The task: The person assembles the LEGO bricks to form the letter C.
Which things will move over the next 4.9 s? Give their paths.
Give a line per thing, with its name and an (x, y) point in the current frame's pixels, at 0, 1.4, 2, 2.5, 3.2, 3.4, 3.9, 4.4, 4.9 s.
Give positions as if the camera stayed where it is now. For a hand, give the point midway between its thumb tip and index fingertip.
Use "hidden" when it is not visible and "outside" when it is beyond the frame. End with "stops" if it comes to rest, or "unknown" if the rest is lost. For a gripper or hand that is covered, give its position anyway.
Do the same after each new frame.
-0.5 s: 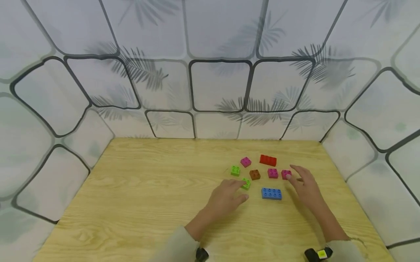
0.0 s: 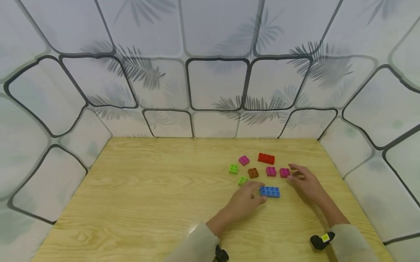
long blue LEGO brick: (270, 191) (269, 196) (260, 199) (246, 202) (231, 204) stops
square magenta LEGO brick: (285, 172) (284, 176) (274, 185) (263, 191) (249, 198) (246, 201) (242, 201) stops
left hand: (266, 191) (265, 195) (256, 198) (242, 200) (228, 201) stops
right hand: (288, 170) (284, 175) (274, 183) (262, 190) (249, 197) (245, 200) (241, 201) stops

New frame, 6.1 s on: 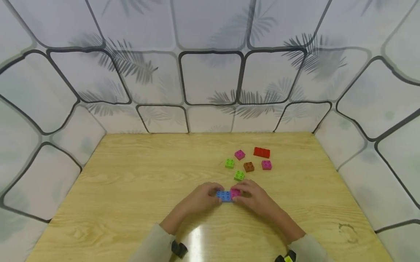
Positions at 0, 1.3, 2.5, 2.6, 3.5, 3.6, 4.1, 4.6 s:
square lime green LEGO brick: (240, 175) (240, 176) (227, 175) (225, 177) (216, 193) stops
left hand: (223, 193) (239, 174) (227, 173) (225, 175) (215, 192) (216, 192) stops

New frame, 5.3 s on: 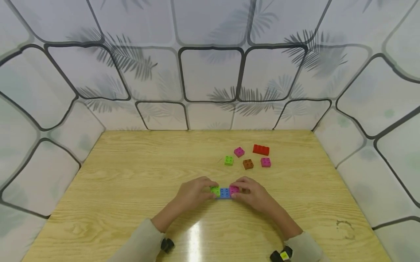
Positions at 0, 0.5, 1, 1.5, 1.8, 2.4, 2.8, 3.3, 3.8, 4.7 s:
square lime green LEGO brick: (229, 160) (229, 160) (229, 160) (229, 160) (229, 160) (229, 160) (229, 160) (225, 163) (219, 168) (212, 185)
left hand: (217, 191) (217, 190) (218, 190) (220, 164) (224, 158) (230, 159) (229, 160) (226, 161) (220, 166) (213, 183)

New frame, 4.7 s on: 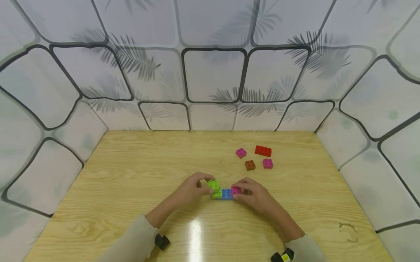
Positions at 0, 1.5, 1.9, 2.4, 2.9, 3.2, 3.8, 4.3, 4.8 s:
left hand: (215, 184) (218, 190) (219, 188) (220, 188) (220, 188) (220, 184) (235, 165) (247, 163) (252, 164)

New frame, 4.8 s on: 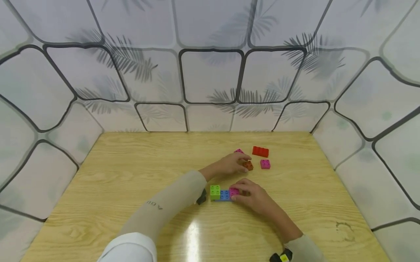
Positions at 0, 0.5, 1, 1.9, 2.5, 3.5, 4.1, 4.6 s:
square brown LEGO brick: (248, 165) (247, 165) (245, 165) (230, 164) (219, 174) (215, 187) stops
left hand: (250, 164) (249, 165) (246, 164) (231, 163) (220, 174) (216, 186) stops

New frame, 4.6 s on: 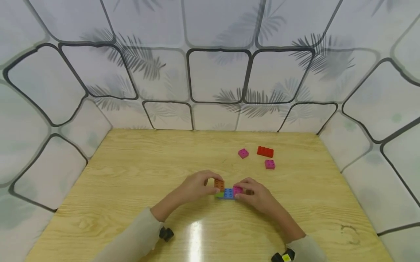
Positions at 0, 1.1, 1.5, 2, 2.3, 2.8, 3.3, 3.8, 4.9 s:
square magenta LEGO brick: (243, 153) (243, 153) (243, 153) (243, 153) (243, 153) (245, 153) (244, 153) (244, 153) (231, 155)
left hand: (222, 185) (224, 185) (225, 184) (231, 161) (238, 155) (244, 152) (245, 152) (245, 153) (232, 155)

